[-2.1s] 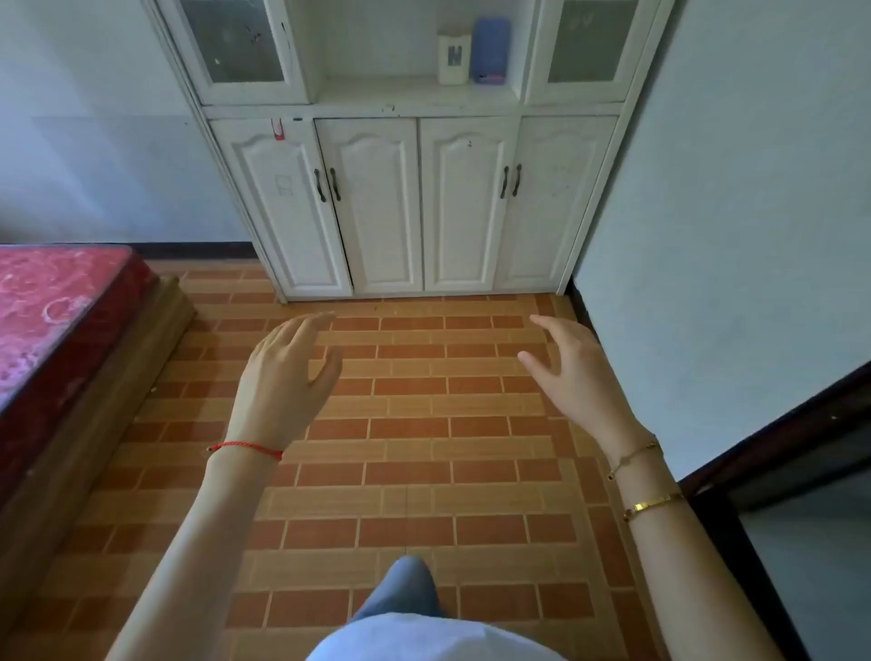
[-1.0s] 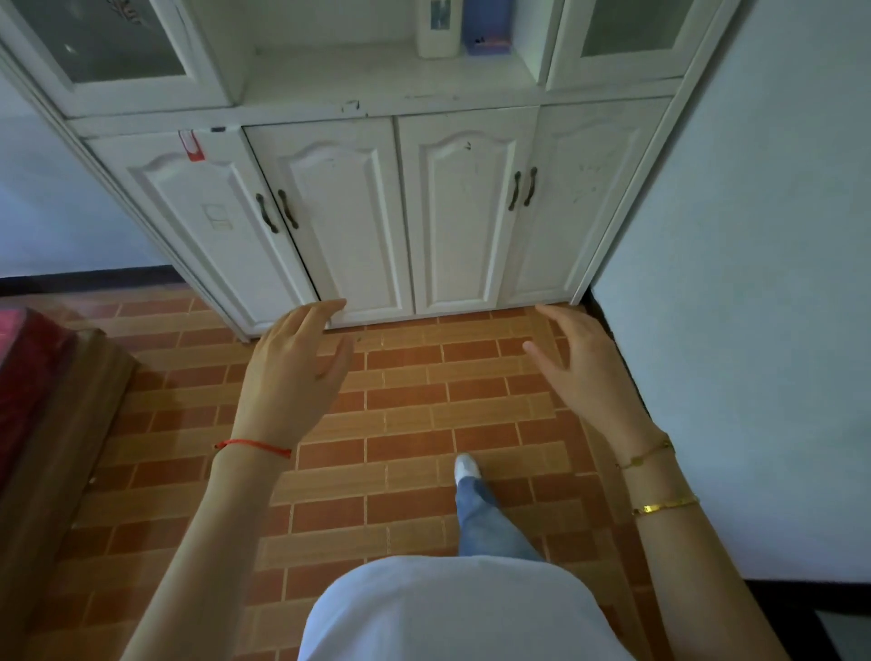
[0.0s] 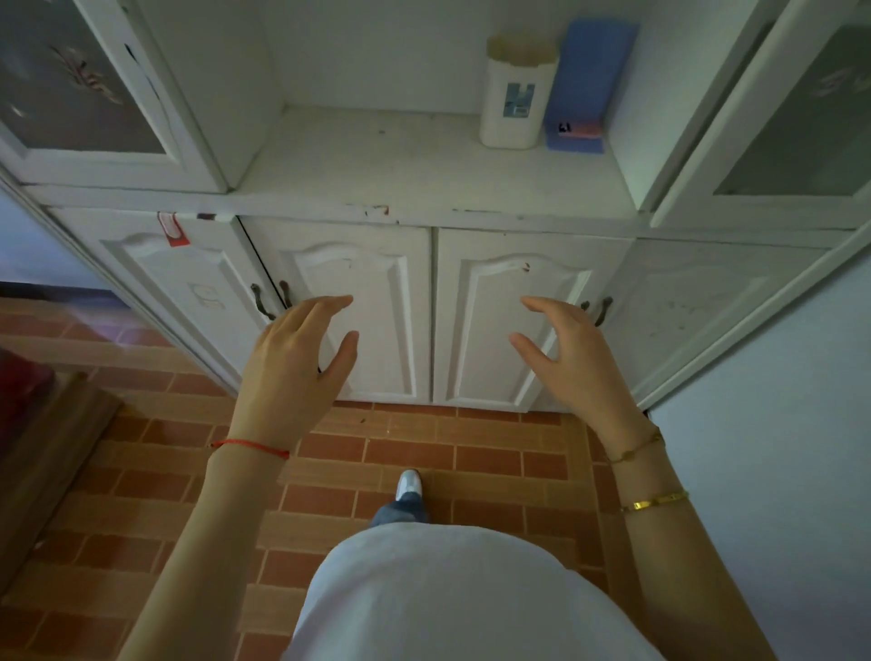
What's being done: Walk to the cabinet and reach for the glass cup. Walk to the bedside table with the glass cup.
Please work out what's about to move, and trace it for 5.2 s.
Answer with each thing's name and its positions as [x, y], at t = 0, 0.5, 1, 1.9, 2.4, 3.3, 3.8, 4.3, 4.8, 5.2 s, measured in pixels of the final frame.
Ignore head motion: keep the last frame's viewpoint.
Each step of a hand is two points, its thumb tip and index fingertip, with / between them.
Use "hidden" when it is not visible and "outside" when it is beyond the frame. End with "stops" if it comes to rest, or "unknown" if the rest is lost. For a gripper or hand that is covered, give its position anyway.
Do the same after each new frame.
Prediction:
clear glass cup: hidden hidden hidden hidden hidden hidden hidden outside outside [366, 87]
left hand: [351, 337]/[345, 301] [350, 137]/[349, 105] outside unknown
right hand: [513, 336]/[524, 299] [477, 157]/[489, 129] outside unknown

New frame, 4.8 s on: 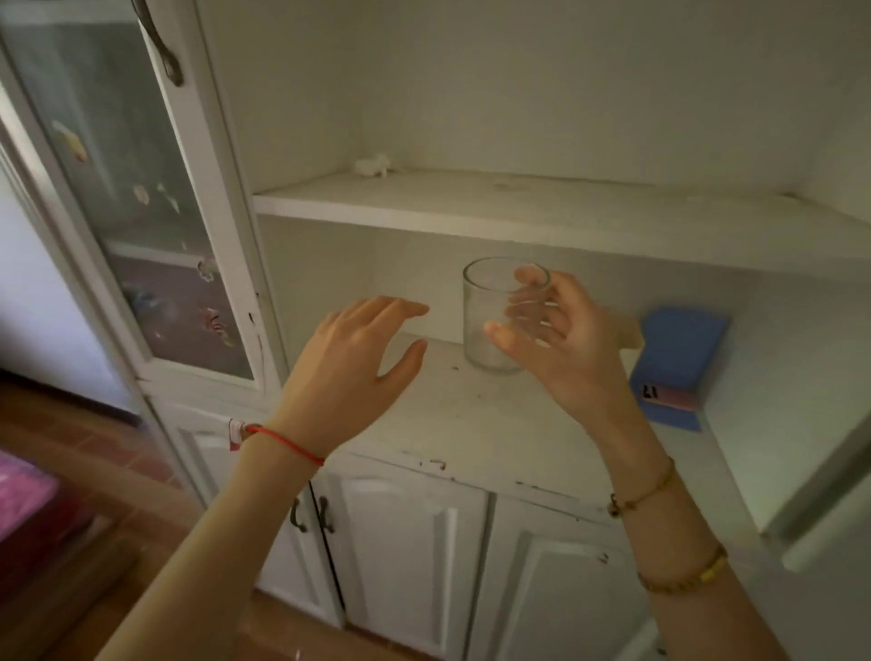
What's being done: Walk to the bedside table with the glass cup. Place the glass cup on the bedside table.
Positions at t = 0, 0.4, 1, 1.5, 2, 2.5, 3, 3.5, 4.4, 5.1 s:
clear glass cup: [504, 313] [427, 421] [335, 554] outside outside hidden hidden hidden hidden hidden
left hand: [422, 341]/[424, 312] [336, 465]/[334, 431] outside outside unknown
right hand: [488, 325]/[512, 279] [413, 445]/[433, 386] [324, 603]/[336, 531] outside/[111, 659] outside unknown

